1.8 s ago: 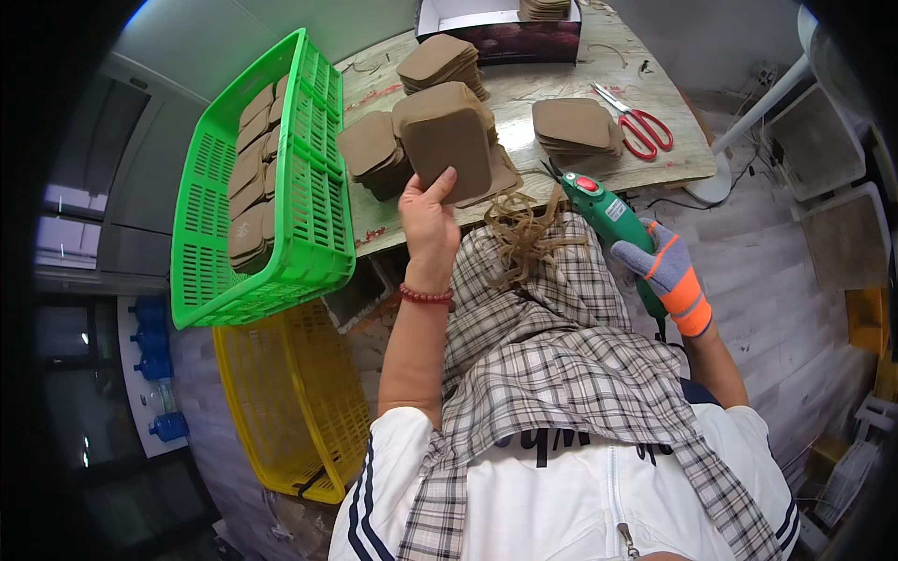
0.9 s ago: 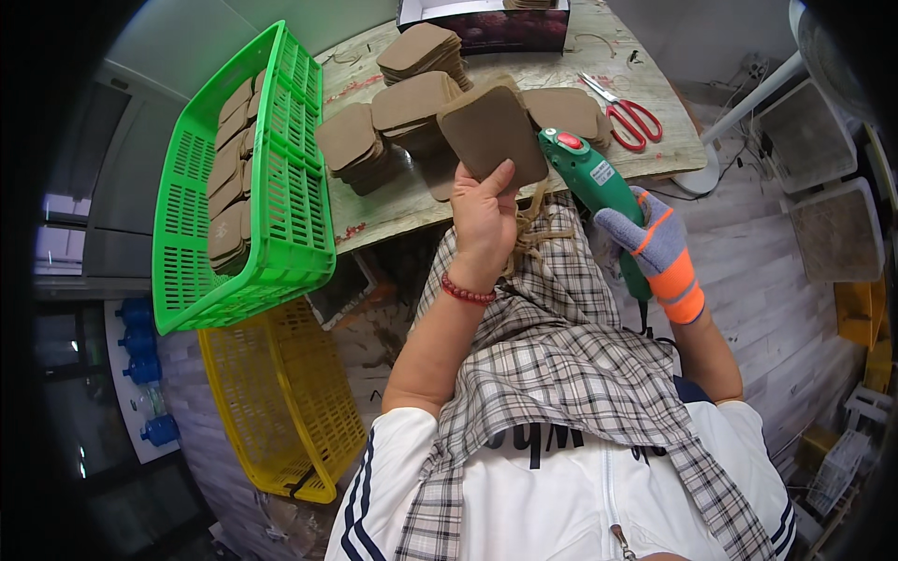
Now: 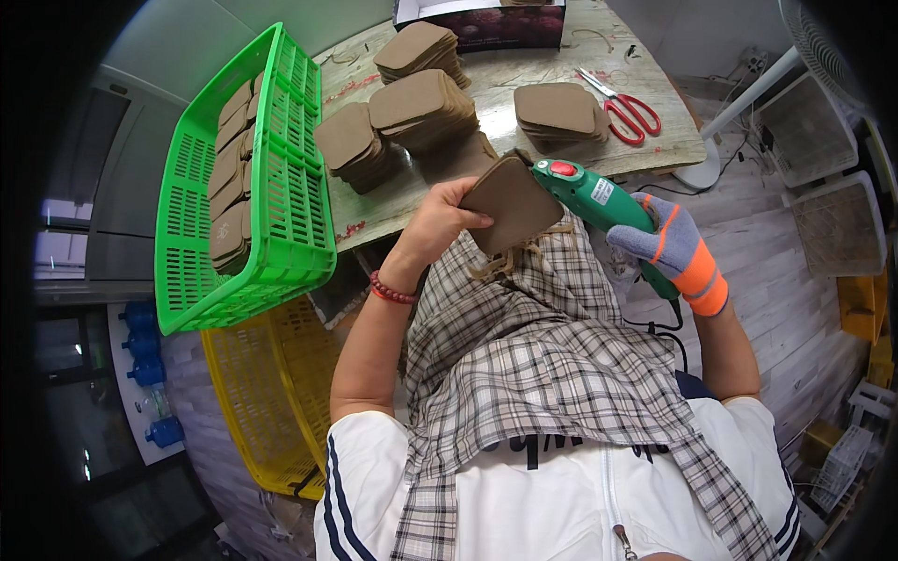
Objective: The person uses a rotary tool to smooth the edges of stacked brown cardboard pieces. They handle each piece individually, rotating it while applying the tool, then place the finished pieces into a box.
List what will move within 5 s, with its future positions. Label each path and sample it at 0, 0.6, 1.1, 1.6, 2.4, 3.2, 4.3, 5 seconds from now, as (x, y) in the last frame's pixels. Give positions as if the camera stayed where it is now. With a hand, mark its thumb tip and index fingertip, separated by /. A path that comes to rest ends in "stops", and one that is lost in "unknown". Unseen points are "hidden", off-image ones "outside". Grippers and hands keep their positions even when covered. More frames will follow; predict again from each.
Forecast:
green electric cutter: (606, 202) (595, 219) (584, 229) (603, 208) (621, 214) (585, 194) (621, 193) (608, 206)
brown cardboard piece: (511, 205) (460, 204) (486, 232) (488, 217) (553, 107) stops
brown cardboard piece: (460, 158) (460, 158) (460, 158) (460, 158) (467, 161) (423, 122) (495, 169) (484, 208)
left hand: (489, 220)/(503, 190) (444, 191)/(439, 174) (477, 219)/(480, 201) (476, 194)/(476, 167) (453, 185)/(440, 164) (449, 136)/(433, 119) (490, 186)/(489, 159) (471, 211)/(471, 185)
right hand: (610, 234)/(612, 214) (606, 250)/(605, 231) (590, 264)/(591, 235) (608, 242)/(605, 219) (629, 245)/(630, 229) (587, 228)/(594, 208) (628, 227)/(631, 211) (617, 237)/(617, 220)

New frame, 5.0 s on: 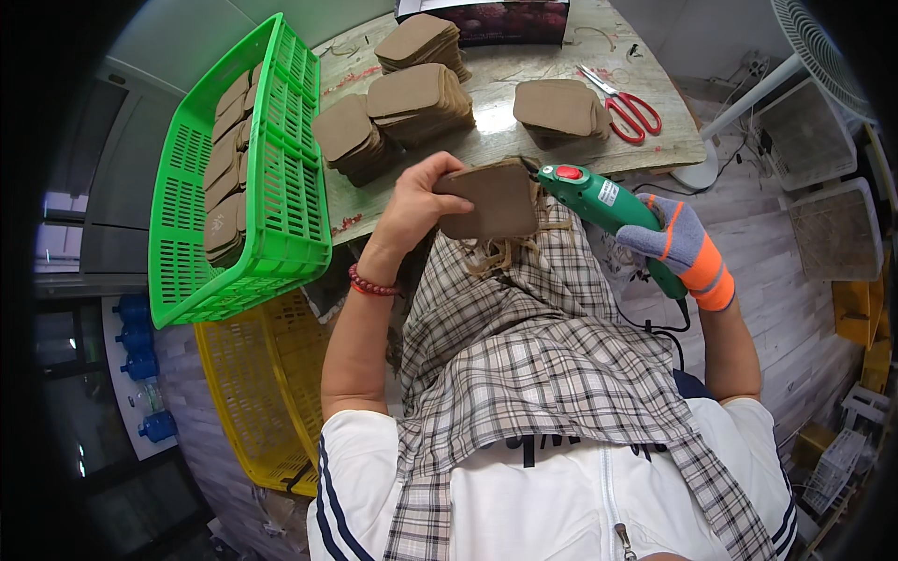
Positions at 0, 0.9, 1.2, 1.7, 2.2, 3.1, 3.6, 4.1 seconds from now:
green electric cutter: (609, 203) (588, 224) (576, 219) (643, 211) (614, 209) (587, 174) (595, 161) (619, 174)
brown cardboard piece: (487, 201) (488, 225) (500, 245) (528, 106) (555, 101) stops
brown cardboard piece: (407, 91) (407, 91) (407, 91) (407, 91) (407, 91) (452, 101) (492, 120) (498, 150)
left hand: (470, 205)/(471, 179) (480, 211)/(478, 190) (498, 231)/(513, 171) (500, 95)/(497, 76) (381, 101)/(386, 74) (457, 116)/(441, 100) (499, 138)/(484, 119) (491, 166)/(491, 137)
right hand: (618, 234)/(617, 218) (597, 258)/(600, 230) (584, 251)/(584, 228) (650, 240)/(647, 224) (627, 242)/(627, 227) (588, 205)/(595, 193) (597, 193)/(601, 185) (627, 208)/(627, 194)

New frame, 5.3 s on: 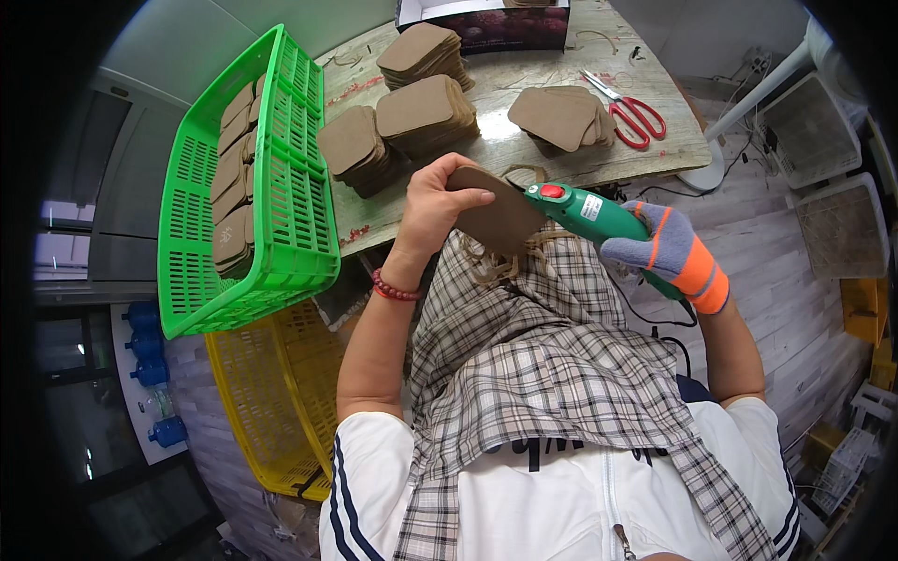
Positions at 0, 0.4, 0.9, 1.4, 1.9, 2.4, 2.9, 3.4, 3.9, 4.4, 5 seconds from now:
green electric cutter: (596, 217) (573, 212) (640, 213) (645, 213) (645, 214) (638, 218) (610, 208) (594, 208) (594, 186) (600, 180) (628, 194)
brown cardboard piece: (497, 210) (508, 238) (514, 128) (564, 112) stops
brown cardboard piece: (415, 105) (415, 105) (415, 105) (415, 105) (415, 105) (415, 105) (415, 105) (411, 105) (460, 110) (491, 123) (508, 170)
bunch of tan trimmed strips: (498, 262) (498, 262) (498, 262) (498, 262) (514, 235) (449, 264) hidden hidden hidden hidden hidden
left hand: (492, 197)/(482, 173) (500, 220)/(494, 152) (499, 111)/(495, 83) (526, 132)/(501, 114) (534, 206)/(527, 175) (440, 272)/(444, 262) (384, 122)/(386, 101) (393, 116)/(381, 95) (467, 128)/(454, 110) (502, 146)/(489, 125) (498, 190)/(498, 157)
right hand: (604, 251)/(608, 225) (581, 248)/(584, 221) (648, 248)/(647, 228) (650, 246)/(649, 231) (652, 247)/(651, 235) (646, 248)/(646, 237) (621, 242)/(623, 227) (602, 239)/(607, 226) (595, 221)/(604, 205) (603, 214)/(611, 203) (637, 230)/(637, 213)

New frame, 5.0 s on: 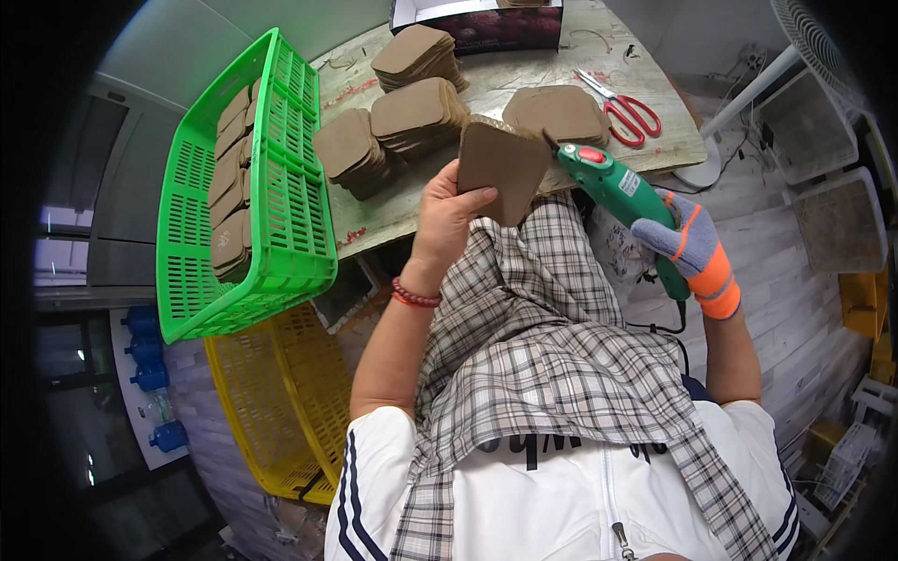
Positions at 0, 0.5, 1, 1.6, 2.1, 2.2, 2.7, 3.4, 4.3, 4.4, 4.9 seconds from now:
green electric cutter: (623, 192) (606, 213) (597, 231) (576, 231) (647, 204) (648, 206) (619, 210) (581, 186) (605, 170) (611, 178) (607, 203)
brown cardboard piece: (502, 170) (515, 218) (468, 220) (499, 251) (520, 121) (540, 103) (552, 109) stops
brown cardboard piece: (410, 107) (410, 107) (410, 107) (410, 107) (410, 107) (410, 107) (410, 107) (437, 119) (499, 159) (499, 165) (516, 207)
left hand: (493, 190)/(492, 158) (495, 231)/(505, 203) (455, 205)/(443, 189) (499, 232)/(499, 208) (491, 108)/(481, 92) (510, 97)/(494, 78) (394, 128)/(393, 87) (439, 138)/(426, 120) (504, 177)/(493, 152) (496, 182)/(488, 157) (496, 221)/(505, 192)
right hand: (632, 227)/(632, 210) (611, 248)/(612, 226) (608, 260)/(608, 243) (583, 264)/(585, 237) (653, 242)/(650, 220) (657, 243)/(653, 222) (629, 245)/(628, 224) (582, 222)/(593, 201) (608, 204)/(613, 193) (615, 212)/(619, 198) (614, 236)/(617, 217)

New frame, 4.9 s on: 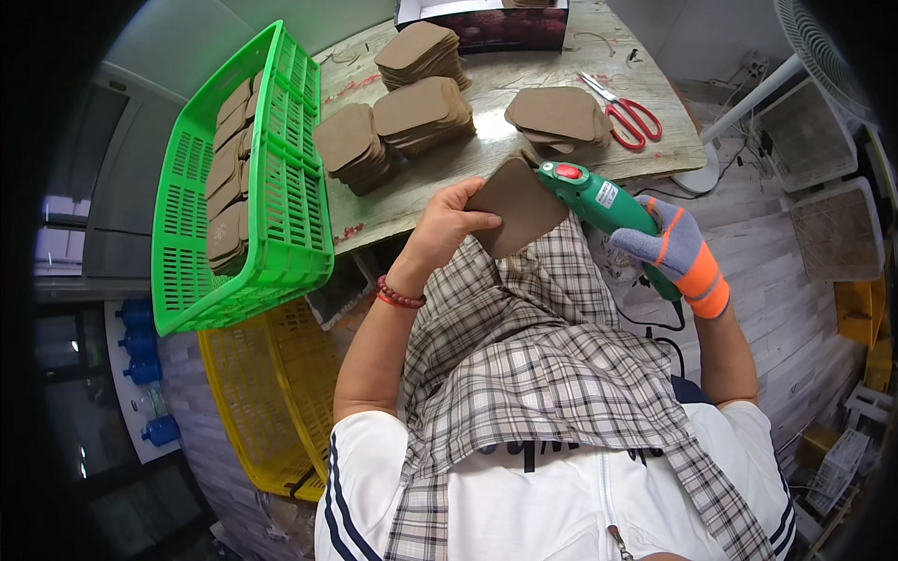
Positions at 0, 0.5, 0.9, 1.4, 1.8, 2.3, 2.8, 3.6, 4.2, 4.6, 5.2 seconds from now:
green electric cutter: (608, 205) (597, 217) (584, 227) (616, 206) (647, 210) (608, 208) (603, 206) (595, 187) (626, 187) (615, 213) (601, 221)
brown cardboard piece: (516, 206) (468, 204) (496, 232) (470, 177) (557, 109) stops
brown cardboard piece: (411, 107) (411, 107) (411, 107) (411, 107) (411, 107) (411, 107) (402, 98) (485, 124) (517, 168) (522, 206) (472, 206)
left hand: (495, 220)/(506, 191) (457, 190)/(444, 175) (488, 216)/(484, 197) (456, 160)/(454, 138) (459, 94)/(456, 69) (401, 118)/(391, 87) (391, 114)/(371, 103) (496, 143)/(475, 125) (512, 183)/(506, 155) (503, 217)/(511, 187) (460, 191)/(448, 179)
right hand: (614, 238)/(618, 220) (606, 248)/(607, 230) (593, 260)/(596, 238) (622, 241)/(621, 220) (650, 245)/(649, 228) (613, 241)/(615, 225) (606, 239)/(610, 224) (596, 219)/(601, 207) (630, 220)/(633, 207) (621, 242)/(623, 226) (612, 250)/(611, 235)

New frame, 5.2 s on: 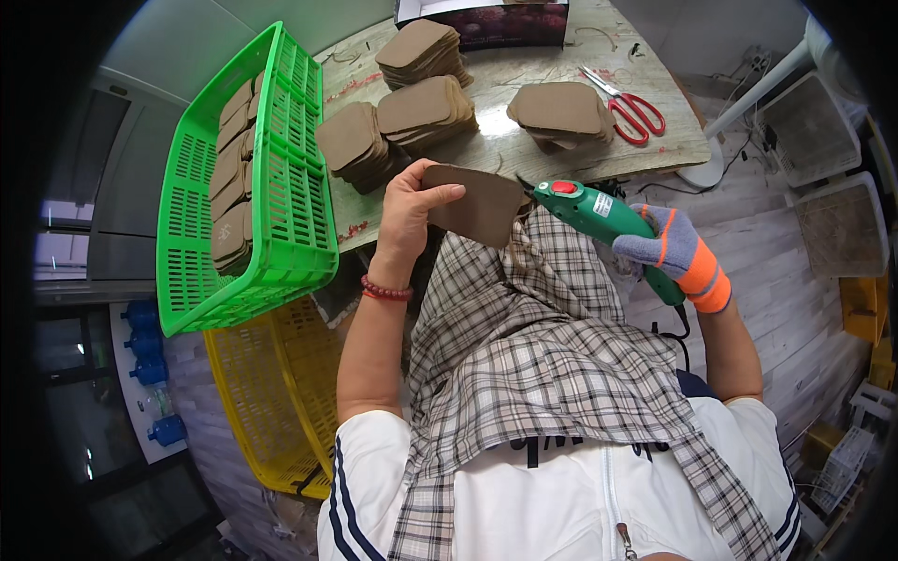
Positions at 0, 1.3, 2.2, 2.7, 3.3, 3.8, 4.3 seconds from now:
green electric cutter: (603, 216) (625, 212) (598, 193) (585, 184) (600, 166) (619, 201) (606, 201)
brown cardboard piece: (473, 203) (528, 96) (558, 100) stops
brown cardboard piece: (415, 105) (415, 105) (380, 94) (445, 112) (499, 150) (503, 179) (495, 203)
left hand: (462, 189)/(450, 176) (500, 92)/(492, 78) (384, 108)/(374, 104) (460, 132)/(439, 113) (511, 169)/(495, 143) (488, 202)/(493, 165) (478, 212)/(474, 185)
right hand: (615, 246)/(614, 230) (632, 251)/(631, 226) (604, 227)/(609, 208) (589, 217)/(594, 206) (599, 199)/(606, 191) (629, 234)/(630, 217) (613, 232)/(614, 217)

